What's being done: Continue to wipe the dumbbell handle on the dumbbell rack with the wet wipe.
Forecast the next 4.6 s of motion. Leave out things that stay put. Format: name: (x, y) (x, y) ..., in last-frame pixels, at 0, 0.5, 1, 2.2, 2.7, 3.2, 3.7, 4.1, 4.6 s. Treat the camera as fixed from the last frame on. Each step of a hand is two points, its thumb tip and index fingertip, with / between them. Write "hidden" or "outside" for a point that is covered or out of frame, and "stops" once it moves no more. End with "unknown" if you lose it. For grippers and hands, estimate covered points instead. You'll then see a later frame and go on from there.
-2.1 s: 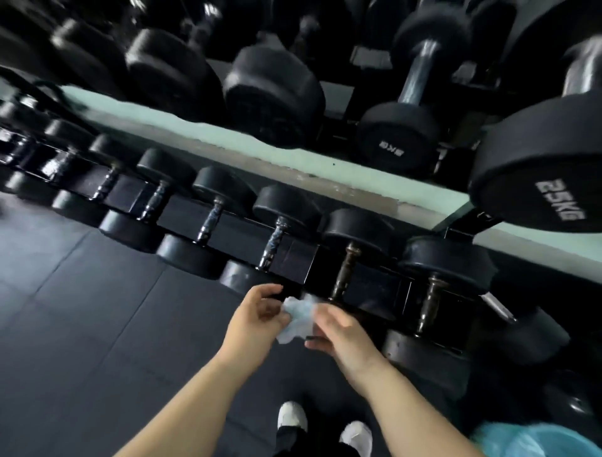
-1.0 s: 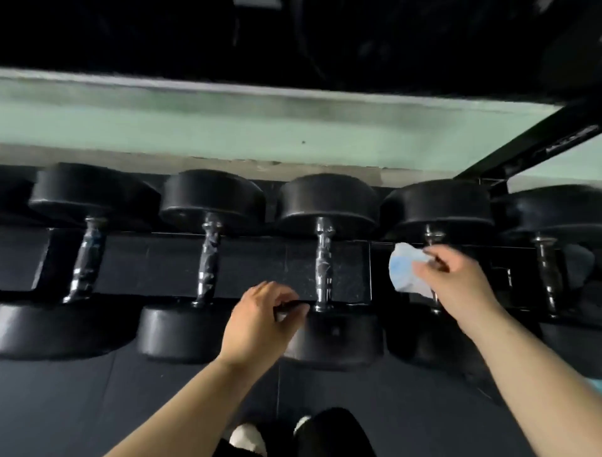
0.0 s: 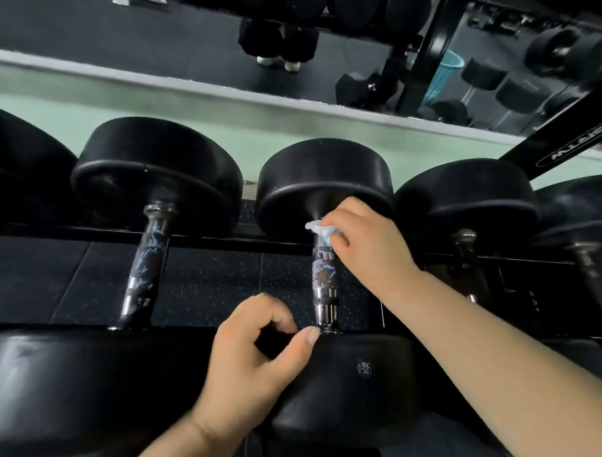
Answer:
white and blue wet wipe: (322, 230) (321, 267) (327, 255) (343, 292) (352, 286) (322, 295) (309, 249) (324, 277) (317, 282)
left hand: (315, 331)/(300, 330) (313, 329)/(289, 342) (312, 328)/(291, 342) (308, 325)/(290, 341) (312, 328)/(298, 335) (317, 307)/(327, 275) (305, 240)/(299, 246) (323, 284)/(326, 274) (316, 292)/(318, 281)
right hand: (334, 228)/(323, 227) (329, 257)/(312, 264) (329, 250)/(317, 255) (335, 290)/(342, 291) (339, 275)/(344, 281) (317, 278)/(312, 271) (373, 286)/(360, 294) stops

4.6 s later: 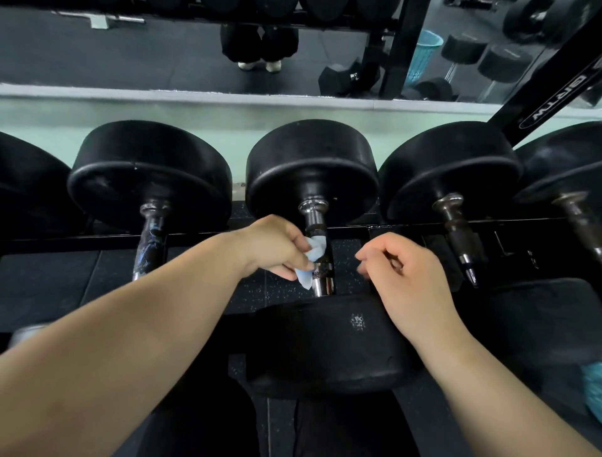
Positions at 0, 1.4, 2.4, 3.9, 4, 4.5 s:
white and blue wet wipe: (311, 258) (300, 238) (331, 278) (155, 222) (149, 223) (160, 274)
left hand: (312, 268)/(312, 256) (308, 239)/(309, 234) (324, 272)/(336, 282) (70, 302)/(71, 322) (63, 303)/(71, 321) (70, 301)/(77, 318)
right hand: (361, 253)/(349, 262) (366, 252)/(353, 265) (366, 250)/(358, 266) (159, 217)/(157, 220) (152, 221)/(160, 228) (164, 272)/(153, 270)

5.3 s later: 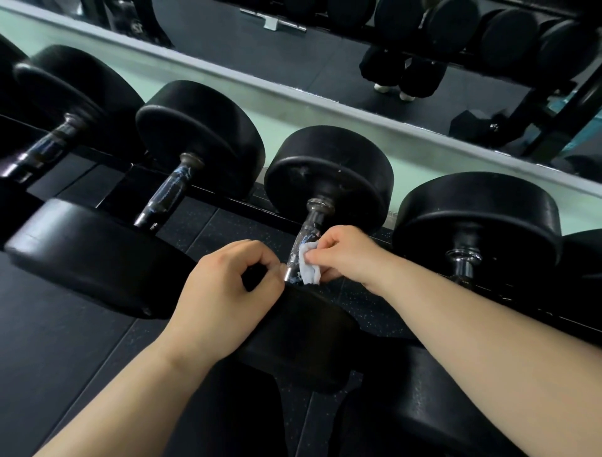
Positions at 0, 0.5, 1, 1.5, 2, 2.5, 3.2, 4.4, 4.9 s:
white and blue wet wipe: (309, 263) (319, 217) (304, 231) (298, 238) (289, 262) (305, 234) (264, 205) (294, 241) (294, 234)
left hand: (286, 268)/(281, 281) (283, 269)/(281, 281) (281, 269)/(280, 283) (285, 267)/(278, 280) (279, 265)/(279, 280) (278, 252)/(282, 217) (262, 194)/(250, 204) (302, 243)/(300, 237) (294, 243)/(299, 234)
right hand: (302, 258)/(316, 261) (331, 216)/(324, 217) (311, 227)/(303, 234) (302, 232)/(294, 239) (292, 259)/(287, 265) (306, 221)/(305, 218) (333, 214)/(319, 203) (317, 264)/(300, 272) (316, 263)/(302, 274)

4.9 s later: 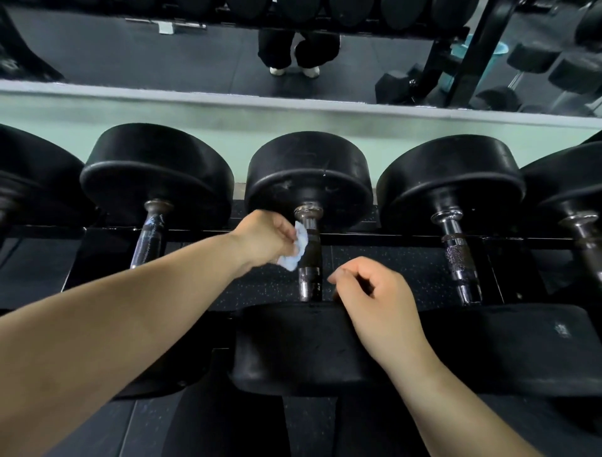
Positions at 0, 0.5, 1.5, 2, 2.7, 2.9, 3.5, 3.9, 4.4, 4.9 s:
white and blue wet wipe: (295, 247) (294, 273) (291, 265) (291, 274) (267, 263) (254, 260) (237, 265) (165, 228) (159, 251) (163, 245)
left hand: (297, 255)/(302, 246) (290, 277)/(303, 275) (287, 262)/(308, 250) (286, 275)/(305, 265) (263, 258)/(265, 212) (245, 250)/(240, 217) (93, 264)/(89, 269) (78, 268)/(83, 278) (87, 278)/(102, 284) (83, 277)/(93, 286)
right hand: (334, 271)/(326, 286) (334, 273)/(322, 288) (334, 272)/(324, 288) (337, 273)/(330, 289) (324, 253)/(326, 242) (263, 249)/(268, 221) (236, 253)/(228, 255) (168, 218)/(167, 222) (148, 255)/(149, 245) (147, 248)/(150, 243)

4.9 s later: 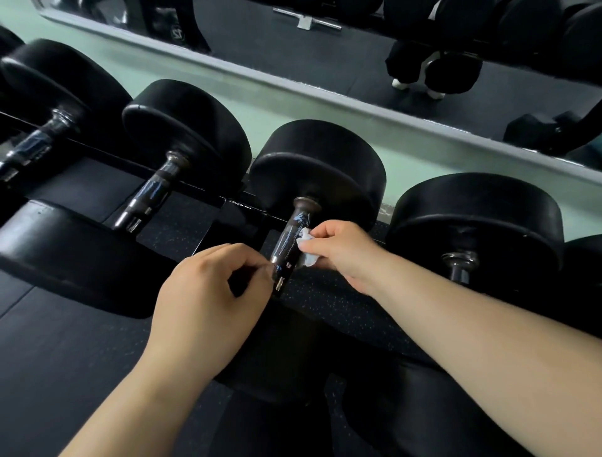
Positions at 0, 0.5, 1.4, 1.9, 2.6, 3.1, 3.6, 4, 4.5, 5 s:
white and blue wet wipe: (307, 247) (301, 247) (309, 225) (303, 256) (317, 229) (283, 244) (288, 244) (303, 224) (293, 226) (281, 249)
left hand: (270, 269)/(278, 282) (272, 272)/(275, 279) (277, 271)/(275, 278) (271, 271)/(278, 281) (270, 267)/(277, 282) (264, 271)/(270, 282) (256, 268)/(266, 276) (262, 272)/(268, 278) (274, 267)/(270, 278) (264, 263)/(272, 267)
right hand: (290, 244)/(298, 241) (285, 251)/(296, 247) (310, 229)/(307, 231) (298, 254)/(304, 252) (317, 224)/(312, 225) (294, 241)/(282, 238) (285, 237)/(275, 234) (304, 216)/(291, 212) (297, 222)/(287, 224) (285, 240)/(273, 242)

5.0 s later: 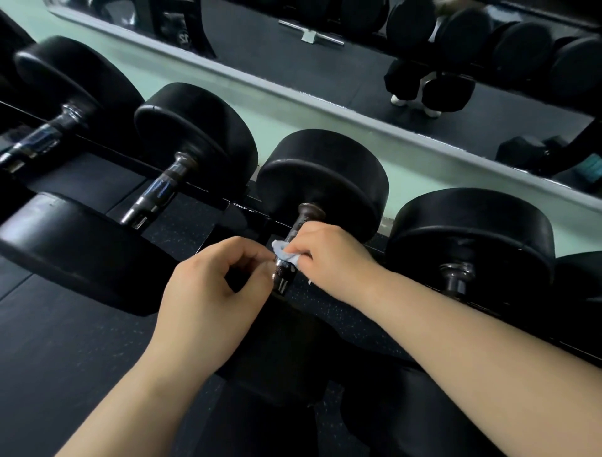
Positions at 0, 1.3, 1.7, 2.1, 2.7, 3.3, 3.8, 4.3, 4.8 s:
white and blue wet wipe: (286, 253) (278, 227) (290, 254) (282, 252) (295, 231) (282, 251) (287, 231) (281, 237) (275, 243)
left hand: (277, 263)/(285, 268) (285, 225)/(276, 219) (285, 270)/(282, 258) (285, 274)/(282, 251) (297, 236)/(300, 229) (283, 255)/(285, 250) (290, 244)/(304, 234) (261, 284)/(288, 276) (268, 248)/(282, 238)
right hand: (291, 243)/(278, 245) (320, 258)/(307, 258) (330, 251)/(327, 256) (354, 220)/(360, 174) (332, 239)/(356, 167) (331, 243)/(355, 169) (339, 247)/(354, 169) (347, 247)/(355, 169) (355, 244)/(357, 165)

